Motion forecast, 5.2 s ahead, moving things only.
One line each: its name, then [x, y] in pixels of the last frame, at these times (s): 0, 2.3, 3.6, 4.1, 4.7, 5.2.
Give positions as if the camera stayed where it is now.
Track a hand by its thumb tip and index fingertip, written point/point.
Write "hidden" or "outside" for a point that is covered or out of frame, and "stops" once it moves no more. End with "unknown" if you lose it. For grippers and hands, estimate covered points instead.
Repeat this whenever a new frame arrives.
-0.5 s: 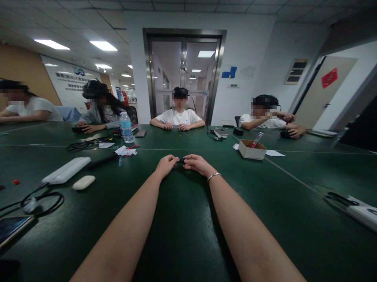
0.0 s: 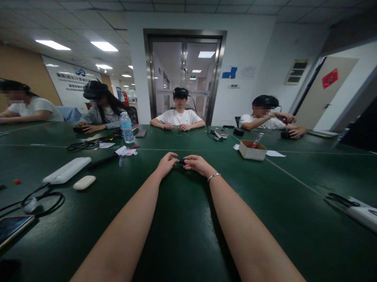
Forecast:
left hand: [177, 158]/[177, 157] [196, 153]/[202, 148] [178, 158]/[180, 160] [178, 158]/[179, 159] [179, 162]/[179, 157] [180, 164]/[179, 160]

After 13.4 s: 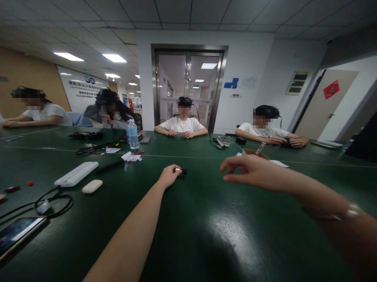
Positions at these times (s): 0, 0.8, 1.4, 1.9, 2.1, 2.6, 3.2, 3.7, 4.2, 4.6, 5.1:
left hand: [181, 171]/[180, 169] [184, 166]/[183, 168] [182, 169]/[180, 168] [182, 169]/[180, 170] [181, 168]/[179, 172] [180, 166]/[178, 174] [180, 166]/[176, 176] [180, 166]/[177, 174] [183, 172]/[180, 168] stops

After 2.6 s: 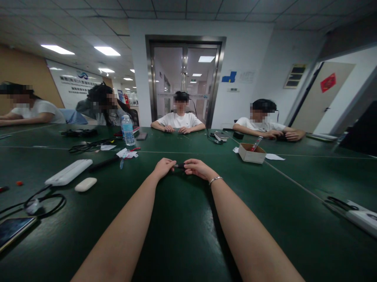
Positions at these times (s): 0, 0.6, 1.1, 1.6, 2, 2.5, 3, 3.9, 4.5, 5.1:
left hand: [176, 161]/[174, 169] [177, 161]/[172, 171] [177, 161]/[173, 170] [180, 167]/[177, 163] [178, 161]/[178, 167] [179, 162]/[179, 164] stops

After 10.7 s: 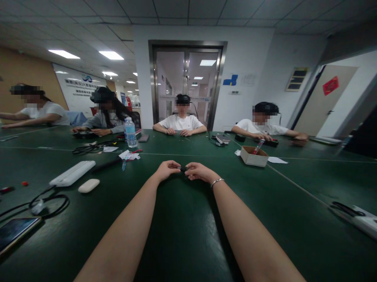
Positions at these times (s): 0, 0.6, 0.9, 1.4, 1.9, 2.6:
right hand: [184, 170]/[186, 169] [184, 168]/[185, 163] [184, 167]/[186, 162] [185, 163]/[186, 163] [184, 167]/[186, 161] [183, 168]/[186, 159]

